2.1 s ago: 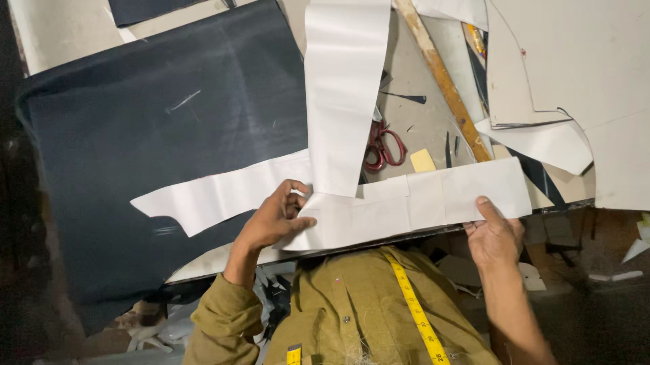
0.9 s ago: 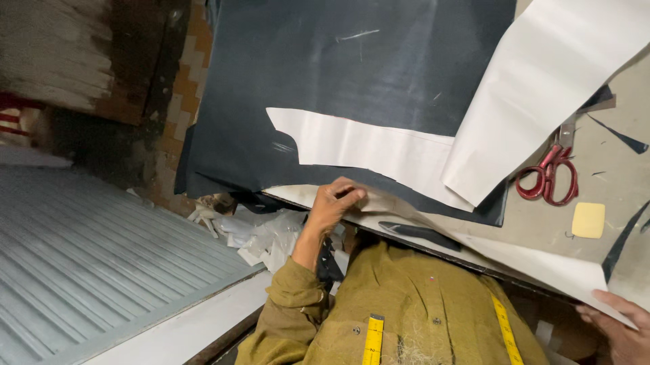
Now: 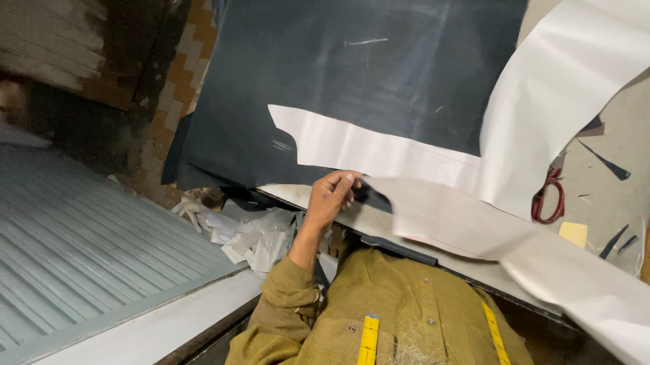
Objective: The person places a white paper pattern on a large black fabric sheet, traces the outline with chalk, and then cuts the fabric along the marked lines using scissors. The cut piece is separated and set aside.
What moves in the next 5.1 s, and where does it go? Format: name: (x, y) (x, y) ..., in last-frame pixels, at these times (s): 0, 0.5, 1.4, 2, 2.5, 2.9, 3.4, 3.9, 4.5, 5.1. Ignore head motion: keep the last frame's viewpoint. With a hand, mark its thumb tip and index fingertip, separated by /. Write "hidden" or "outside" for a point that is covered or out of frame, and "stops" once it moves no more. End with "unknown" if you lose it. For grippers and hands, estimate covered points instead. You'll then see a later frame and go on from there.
white paper pattern with pointed, notched end: (376, 150) (370, 162) (370, 161) (357, 160) (354, 161) (366, 162) (369, 159) (368, 162) (366, 166) (371, 166)
wide white paper pattern: (554, 86) (554, 86) (554, 86) (554, 86) (544, 76) (533, 65) stops
red-handled scissors: (549, 195) (549, 195) (549, 195) (539, 177) (532, 172) stops
left hand: (352, 178)/(358, 183) (403, 190)/(408, 156) (419, 193)/(419, 156) (334, 167)/(323, 134) (327, 164)/(320, 135) (346, 176)/(350, 148) (325, 161)/(332, 136) (300, 160)/(294, 126) (303, 166)/(294, 134) (304, 165)/(295, 132)

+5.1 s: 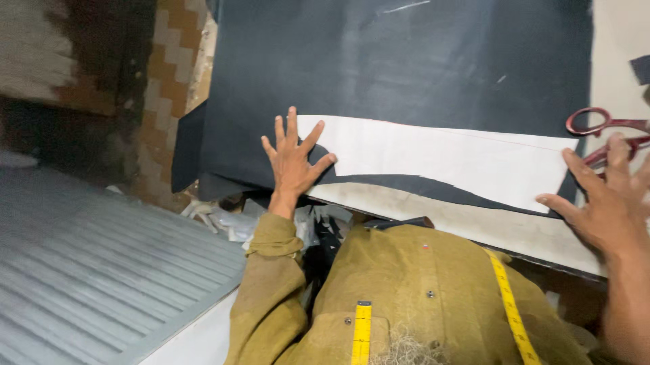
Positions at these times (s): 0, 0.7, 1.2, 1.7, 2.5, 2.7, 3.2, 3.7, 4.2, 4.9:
yellow tailor's chalk: outside outside (626, 210) (585, 207) (330, 174) (345, 175) (346, 180) (417, 180) (459, 192) (520, 211)
left hand: (339, 158)/(324, 122) (339, 162)/(342, 132) (334, 148)/(366, 135) (341, 161)/(370, 136) (356, 151)/(395, 140) (356, 159)/(402, 140) (354, 156)/(414, 137) (350, 150)/(417, 137) (350, 142)/(418, 137) (361, 138)/(407, 140)

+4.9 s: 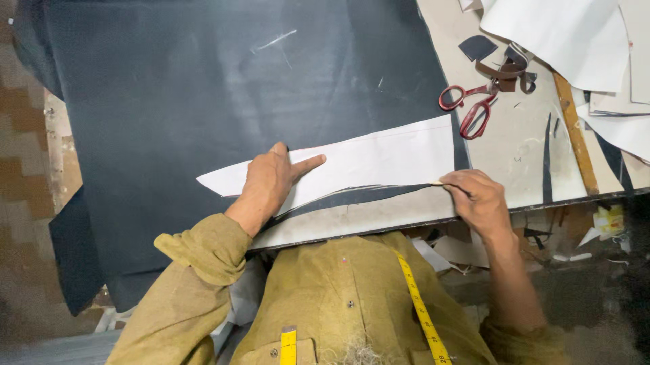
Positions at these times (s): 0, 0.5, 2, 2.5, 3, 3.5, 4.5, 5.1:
white paper pattern with pointed, notched end: (340, 165) (345, 159) (354, 152) (398, 145) (400, 143) (362, 146) (345, 148) (345, 149)
red-handled scissors: (474, 104) (474, 104) (474, 104) (474, 104) (474, 104) (474, 104) (487, 90) (504, 114)
yellow tailor's chalk: (437, 184) (416, 184) hidden hidden hidden hidden (453, 126) (517, 118)
brown leather scrap: (506, 74) (506, 74) (506, 74) (506, 74) (506, 74) (506, 74) (506, 74) (558, 76)
left hand: (279, 170)/(323, 156) (273, 164)/(320, 150) (285, 181)/(286, 154) unknown
right hand: (447, 185)/(444, 176) (429, 184)/(426, 176) (412, 158)/(422, 136) (416, 156)/(420, 135) (418, 156)/(422, 135) (420, 155)/(427, 133) (438, 127)/(444, 93) (502, 116)/(499, 108)

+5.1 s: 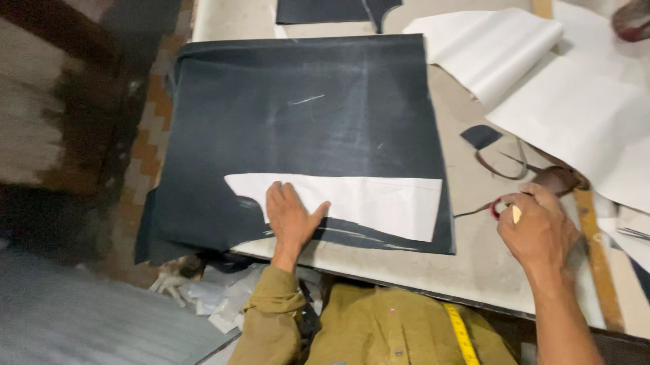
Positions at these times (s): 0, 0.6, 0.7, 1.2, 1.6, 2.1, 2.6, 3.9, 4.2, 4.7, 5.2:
white paper pattern with pointed, notched end: (340, 199) (343, 196) (343, 196) (339, 197) (342, 199) (336, 199) (338, 197) (315, 200) (311, 192) (317, 193) (326, 194)
yellow tailor's chalk: (516, 214) (413, 229) (413, 228) (424, 225) (425, 226) (429, 228) (493, 204) (253, 168) (280, 168) (304, 170) (332, 194)
brown leather scrap: (555, 180) hidden hidden hidden (539, 180) stops
left hand: (328, 203)/(288, 183) (304, 199)/(285, 180) (295, 201)/(278, 179) (295, 205)/(261, 177) (292, 207)/(253, 179) (295, 211)/(268, 180) (296, 207)/(276, 178) (300, 205)/(284, 181) (298, 204)/(279, 175) stops
right hand: (500, 208)/(499, 200) (395, 228)/(393, 212) (394, 228)/(393, 210) (400, 232)/(408, 203) (401, 231)/(409, 203) (402, 231)/(413, 203) (474, 190)/(471, 184) (266, 171)/(259, 164) (291, 169)/(283, 163) (319, 172)/(309, 166) (341, 194)/(338, 188)

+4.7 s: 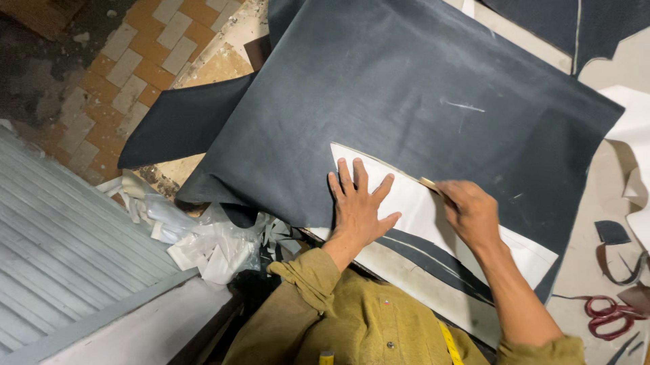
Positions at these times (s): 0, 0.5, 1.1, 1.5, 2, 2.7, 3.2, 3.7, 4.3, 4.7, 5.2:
white paper pattern with pointed, notched end: (427, 213) (436, 219) (440, 221) (441, 218) (432, 215) (443, 219) (444, 221) (440, 220) (443, 221) (443, 220) (450, 231)
yellow tailor's chalk: (429, 185) (447, 224) (485, 235) (471, 209) (420, 180) (479, 213) (513, 230) (514, 228) (586, 265) (497, 262) (498, 261)
left hand: (397, 214)/(390, 173) (397, 214)/(388, 173) (406, 208)/(406, 191) (469, 243)/(410, 194) (474, 249)/(412, 193) (476, 248)/(412, 193) (475, 249)/(412, 193) (471, 247)/(410, 193) (472, 246)/(411, 193) (471, 246)/(411, 193) (392, 216)/(404, 191)
right hand: (445, 195)/(440, 184) (457, 229)/(459, 222) (491, 239)/(491, 233) (478, 217)/(481, 209) (433, 186)/(429, 174) (493, 220)/(489, 209) (526, 240)/(523, 229) (527, 241)/(526, 230) (600, 275)/(603, 258) (503, 267)/(505, 260) (494, 264)/(505, 261)

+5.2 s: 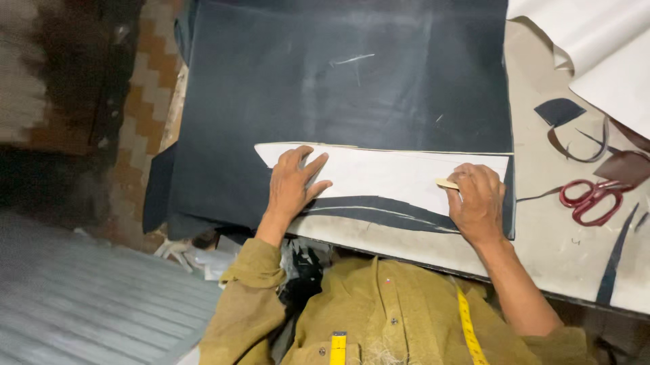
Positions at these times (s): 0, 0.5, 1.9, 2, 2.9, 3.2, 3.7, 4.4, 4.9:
white paper pattern with pointed, notched end: (386, 174) (379, 178) (381, 179) (382, 179) (381, 180) (382, 180) (384, 180) (375, 180) (369, 179)
left hand: (328, 183)/(326, 157) (321, 194)/(320, 166) (320, 195)/(318, 166) (320, 195)/(318, 166) (315, 195)/(319, 166) (305, 198)/(317, 166) (305, 198)/(317, 165) (309, 199)/(326, 179) (309, 201)/(324, 177)
right hand: (447, 188)/(451, 181) (449, 194)/(453, 188) (450, 196)/(454, 191) (450, 196)/(454, 191) (449, 196)/(453, 191) (451, 198)/(453, 195) (451, 197)/(454, 195) (450, 195)/(451, 189) (447, 189)/(451, 181)

